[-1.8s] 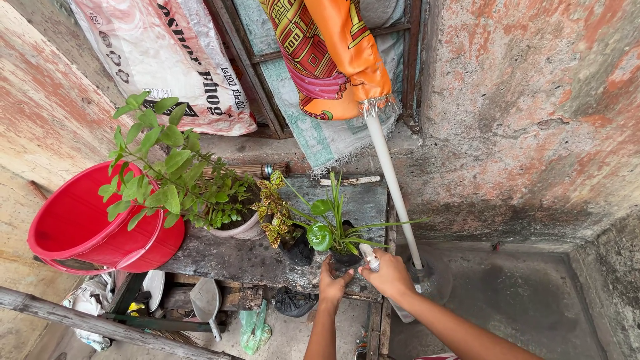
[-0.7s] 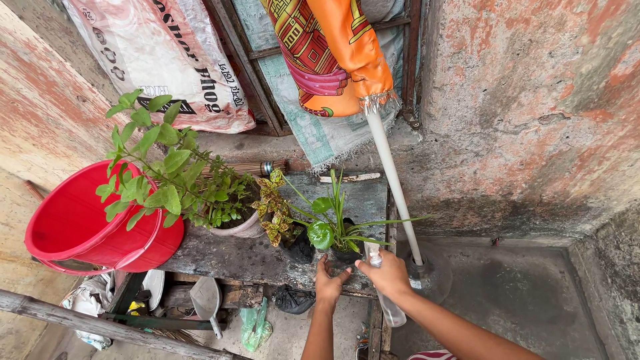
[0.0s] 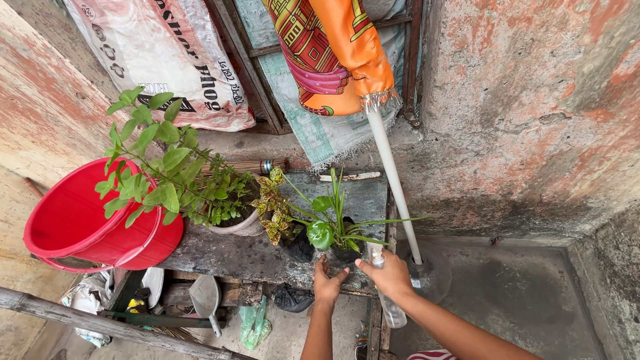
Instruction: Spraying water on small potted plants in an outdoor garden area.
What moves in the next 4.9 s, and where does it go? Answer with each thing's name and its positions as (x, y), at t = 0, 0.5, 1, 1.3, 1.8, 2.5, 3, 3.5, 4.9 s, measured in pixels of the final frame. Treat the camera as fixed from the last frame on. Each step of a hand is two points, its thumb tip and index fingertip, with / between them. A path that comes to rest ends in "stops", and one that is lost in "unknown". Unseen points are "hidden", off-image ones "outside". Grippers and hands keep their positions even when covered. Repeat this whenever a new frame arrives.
left hand: (348, 269)/(324, 253) (347, 271)/(324, 256) (347, 272)/(325, 257) (347, 272)/(325, 257) (347, 272)/(324, 257) (347, 273)/(325, 257) (348, 272)/(325, 257) (331, 263)/(352, 265) (294, 265)/(309, 259)
right hand: (357, 263)/(374, 262) (357, 265)/(372, 265) (361, 265)/(373, 264) (356, 265)/(370, 264) (356, 263)/(370, 265) (361, 260)/(375, 263) (363, 259)/(375, 263) (372, 258)/(379, 261) (359, 269)/(365, 262)

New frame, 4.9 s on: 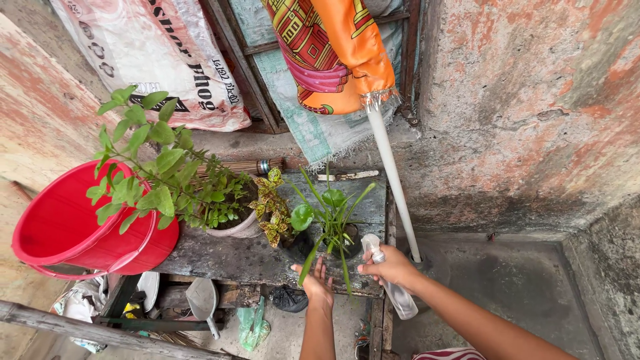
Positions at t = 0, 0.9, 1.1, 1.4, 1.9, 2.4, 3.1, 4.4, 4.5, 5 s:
clear plastic spray bottle: (391, 280) (382, 272) (382, 271) (383, 271) (386, 270) (386, 263) (390, 252) (385, 255) (384, 255) (381, 264)
left hand: (292, 266)/(307, 259) (290, 269)/(298, 266) stops
right hand: (359, 270)/(365, 262) (354, 259)/(367, 253) (351, 260)/(362, 258) (352, 260)/(364, 258) (356, 258)/(374, 245) (359, 252)/(373, 251) (363, 246)/(367, 240) (357, 245)/(367, 245) (354, 246)/(363, 246) (353, 249)/(362, 249)

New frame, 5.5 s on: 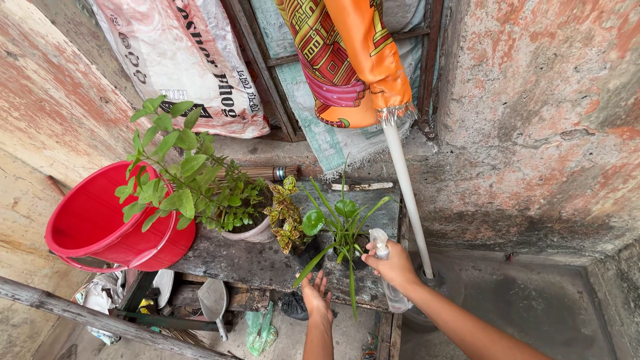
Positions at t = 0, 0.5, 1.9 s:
clear plastic spray bottle: (390, 274) (394, 276) (400, 286)
right hand: (363, 256)/(367, 251) (367, 249)/(371, 251) (360, 275)/(374, 278)

